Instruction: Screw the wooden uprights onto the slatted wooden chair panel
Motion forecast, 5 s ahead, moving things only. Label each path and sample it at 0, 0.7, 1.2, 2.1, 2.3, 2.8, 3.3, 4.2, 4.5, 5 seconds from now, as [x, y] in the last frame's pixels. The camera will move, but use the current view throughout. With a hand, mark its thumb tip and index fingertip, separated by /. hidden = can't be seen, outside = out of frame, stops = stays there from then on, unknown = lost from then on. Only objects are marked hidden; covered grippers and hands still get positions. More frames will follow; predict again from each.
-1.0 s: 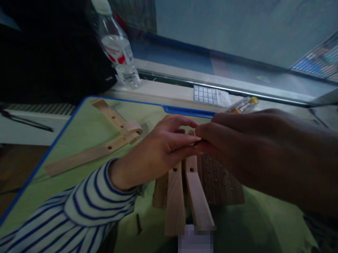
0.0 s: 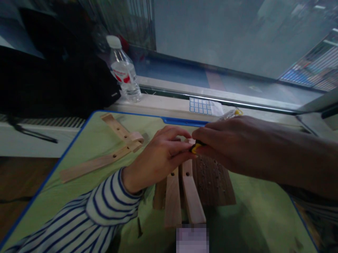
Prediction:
yellow and black screwdriver: [196, 148] [202, 147] [199, 148] [202, 148] [204, 146] [202, 147] [204, 155] [294, 206] [270, 201] [263, 215]
slatted wooden panel with uprights: [195, 179] [196, 180] [197, 180] [196, 180] [196, 180] [197, 179] [198, 182] [203, 191] [200, 181] [200, 183]
left hand: [195, 155]/[198, 152] [195, 155]/[195, 151] [194, 155]/[197, 152] [193, 156]/[195, 153] [194, 155]/[196, 155] [193, 156]/[196, 153] [192, 157]/[194, 154] [162, 204]/[166, 164] [165, 208]/[168, 176] [169, 208]/[173, 180]
right hand: [205, 147]/[203, 151] [204, 151]/[204, 151] [206, 149]/[204, 152] [202, 155]/[201, 150] [203, 151]/[201, 152] [203, 151]/[198, 151] [198, 151]/[194, 150] [268, 190]/[267, 177] [254, 190]/[251, 179] [238, 196]/[236, 178]

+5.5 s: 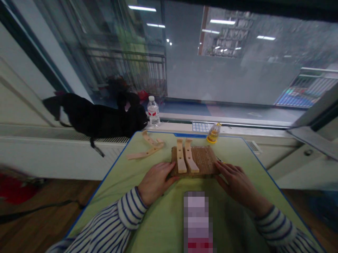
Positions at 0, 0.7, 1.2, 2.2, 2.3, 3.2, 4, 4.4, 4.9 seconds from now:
left hand: [178, 178]/[178, 165] [143, 178]/[147, 178] [121, 239]/[125, 207] [152, 186]/[157, 186] [153, 185]/[158, 183] [156, 187]/[159, 185] [155, 184]/[158, 183] [152, 181]/[156, 179] [154, 182]/[157, 177]
right hand: [218, 177]/[214, 164] [204, 185]/[202, 182] [177, 198]/[176, 196] [160, 196]/[154, 189] [163, 194]/[156, 187] [166, 191]/[164, 192] [158, 188]/[155, 186] [158, 185]/[155, 185] [202, 163]/[199, 160]

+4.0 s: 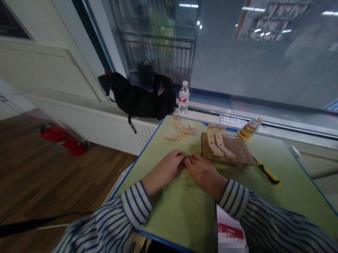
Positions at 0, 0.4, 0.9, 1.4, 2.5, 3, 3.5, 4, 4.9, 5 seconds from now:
slatted wooden panel with uprights: [227, 148] [227, 148] [227, 148] [226, 149] [234, 161] [228, 159] [226, 158] [226, 158] [225, 161] [224, 161]
left hand: [186, 164]/[188, 163] [183, 161]/[186, 160] [187, 162]/[189, 158] [199, 161]/[199, 154] [206, 153]/[210, 140] [228, 134]/[229, 126] [226, 135]/[228, 133] [210, 167]/[226, 151] [213, 171]/[226, 150] [213, 171]/[226, 150]
right hand: [190, 168]/[186, 165] [192, 165]/[188, 165] [244, 153]/[239, 150] [251, 155]/[248, 153] [269, 167]/[263, 165] [244, 153]/[239, 154] [244, 156]/[239, 157] [238, 147]/[234, 145] [229, 153]/[222, 150] [229, 153]/[222, 150]

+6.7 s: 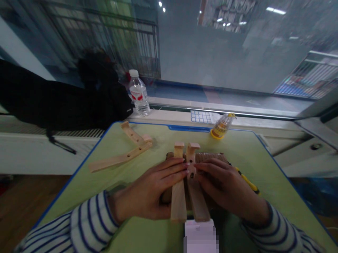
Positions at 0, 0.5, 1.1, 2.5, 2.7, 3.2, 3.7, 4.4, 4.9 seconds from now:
yellow and black screwdriver: [248, 181] [248, 181] [242, 174] [209, 153] [206, 154] stops
slatted wooden panel with uprights: [195, 183] [205, 184] [204, 184] [200, 186] stops
left hand: [181, 210]/[194, 174] [170, 196]/[188, 170] [187, 169]/[191, 164] [190, 175]/[195, 179] stops
right hand: [200, 177]/[191, 169] [250, 166]/[244, 158] [243, 182]/[243, 178] [207, 158]/[208, 136] [203, 160]/[204, 138] [202, 160]/[201, 138] stops

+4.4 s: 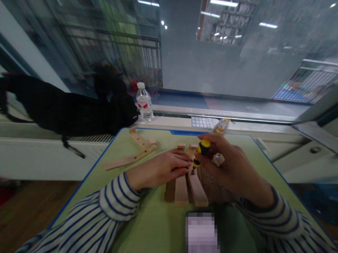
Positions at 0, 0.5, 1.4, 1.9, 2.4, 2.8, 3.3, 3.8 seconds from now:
right hand: [200, 159]/[198, 140] [200, 158]/[198, 139] [201, 158]/[198, 140] [201, 157]/[199, 139] [201, 157]/[199, 139] [200, 157]/[199, 139] [199, 157]/[200, 141] [198, 160]/[203, 147]

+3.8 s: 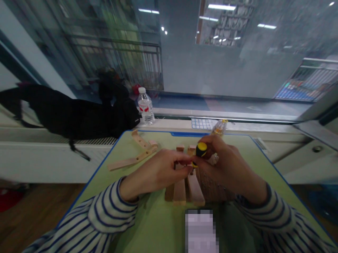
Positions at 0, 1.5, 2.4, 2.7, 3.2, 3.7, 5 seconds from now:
left hand: [190, 168]/[195, 170] [198, 168]/[199, 165] [195, 167]/[199, 167] [197, 167]/[198, 166] [195, 166]/[200, 168] [196, 164]/[198, 167] [194, 166]/[194, 170]
right hand: [195, 159]/[199, 147] [202, 159]/[197, 145] [196, 159]/[190, 143] [196, 159]/[190, 141] [196, 159]/[188, 141] [195, 160]/[188, 139] [197, 160]/[186, 144]

